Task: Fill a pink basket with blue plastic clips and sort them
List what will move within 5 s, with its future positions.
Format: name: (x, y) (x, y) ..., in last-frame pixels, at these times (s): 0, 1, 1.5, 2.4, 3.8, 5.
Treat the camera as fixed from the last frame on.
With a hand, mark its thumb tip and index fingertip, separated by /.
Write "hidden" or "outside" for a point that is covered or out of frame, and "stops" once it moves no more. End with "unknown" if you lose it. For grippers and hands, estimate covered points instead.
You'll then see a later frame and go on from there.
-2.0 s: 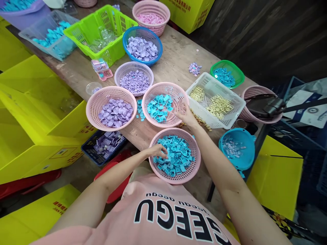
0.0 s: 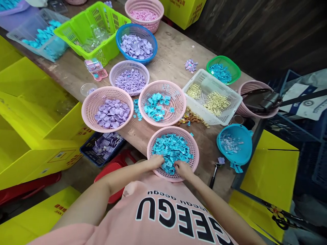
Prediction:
handful of blue plastic clips: (169, 164) (168, 126) (166, 107) hidden hidden hidden
left hand: (161, 165)/(162, 166) (165, 126)/(163, 126) (164, 158)/(166, 157) (161, 156)/(165, 154) (167, 171)/(168, 170) (161, 164)/(166, 164)
right hand: (177, 166)/(173, 167) (173, 129)/(172, 127) (166, 106)/(165, 103) (176, 168)/(175, 170) unknown

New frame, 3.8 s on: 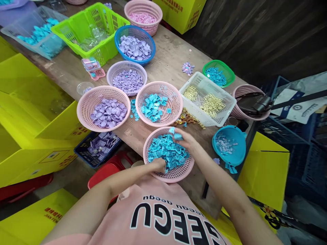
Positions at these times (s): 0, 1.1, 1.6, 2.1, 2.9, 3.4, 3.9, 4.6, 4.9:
left hand: (163, 172)/(164, 171) (157, 165)/(162, 165) (156, 151)/(159, 140) (156, 144)/(157, 143) (160, 149)/(161, 146) (165, 150)/(169, 144) (160, 150)/(167, 143) (167, 146)/(169, 141) (169, 147)/(172, 144)

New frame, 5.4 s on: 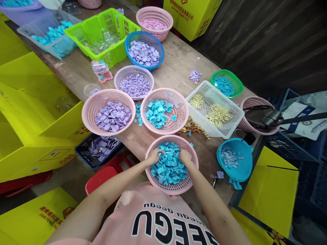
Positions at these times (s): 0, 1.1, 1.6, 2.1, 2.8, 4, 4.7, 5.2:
left hand: (158, 157)/(164, 155) (162, 162)/(168, 159) (167, 156)/(173, 156) (165, 151)/(169, 152) (165, 155)/(170, 157) (155, 119)/(157, 116) (162, 152)/(166, 151) (165, 155)/(168, 148)
right hand: (181, 154)/(179, 151) (176, 160)/(176, 154) (177, 160)/(177, 152) unknown

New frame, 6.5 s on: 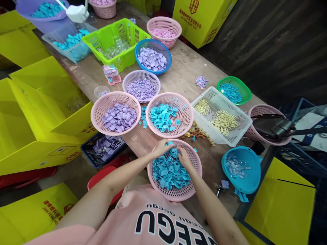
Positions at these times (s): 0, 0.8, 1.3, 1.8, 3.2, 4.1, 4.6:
left hand: (173, 145)/(171, 147) (165, 151)/(168, 148) (172, 158)/(170, 154) (174, 148)/(170, 151) (170, 155)/(171, 156) (164, 162)/(167, 163) (171, 158)/(172, 157)
right hand: (177, 154)/(174, 148) (189, 151)/(186, 152) (183, 155)/(186, 157) (182, 155)/(183, 155) (182, 154)/(180, 154) (177, 155)/(176, 151) (180, 154)/(180, 155)

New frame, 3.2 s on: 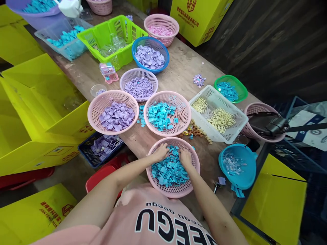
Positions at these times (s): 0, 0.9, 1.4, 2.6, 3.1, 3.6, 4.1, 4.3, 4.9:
handful of blue plastic clips: hidden hidden hidden hidden (170, 157) (171, 154) (165, 124) hidden hidden
left hand: (168, 153)/(169, 155) (162, 161)/(165, 161) (169, 157)/(170, 155) (160, 172)/(162, 166) (168, 159)/(164, 151) (168, 155)/(168, 151) (163, 131)/(166, 124) (164, 171)/(170, 168) (165, 172)/(170, 165)
right hand: (179, 152)/(178, 153) (174, 154)/(174, 150) (177, 153)/(178, 153) (168, 158)/(164, 157) (170, 156)/(170, 158) (176, 154)/(173, 151) (182, 142)/(181, 139) (181, 164)/(180, 159) (182, 174)/(183, 168)

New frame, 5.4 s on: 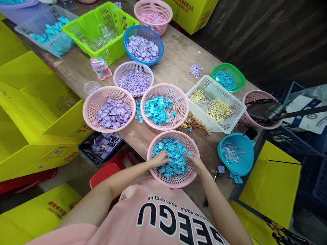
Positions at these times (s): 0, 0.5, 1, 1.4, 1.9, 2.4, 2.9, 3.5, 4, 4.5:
handful of blue plastic clips: hidden hidden hidden (167, 154) (163, 122) hidden hidden hidden hidden hidden
left hand: (169, 161)/(168, 161) (165, 159)/(165, 158) (159, 151)/(162, 151) (169, 150)/(168, 154) (164, 126)/(164, 122) (172, 156)/(173, 151) (175, 154)/(173, 152) (160, 159)/(165, 156) (163, 157)/(166, 150) (169, 155)/(167, 154)
right hand: (185, 156)/(187, 154) (184, 154)/(187, 157) (182, 152)/(183, 154) (183, 149)/(184, 152) (181, 137)/(181, 137) (181, 149)/(182, 143) (185, 153)/(185, 152) (182, 161)/(182, 162) (176, 157)/(174, 154) (177, 156)/(178, 150)

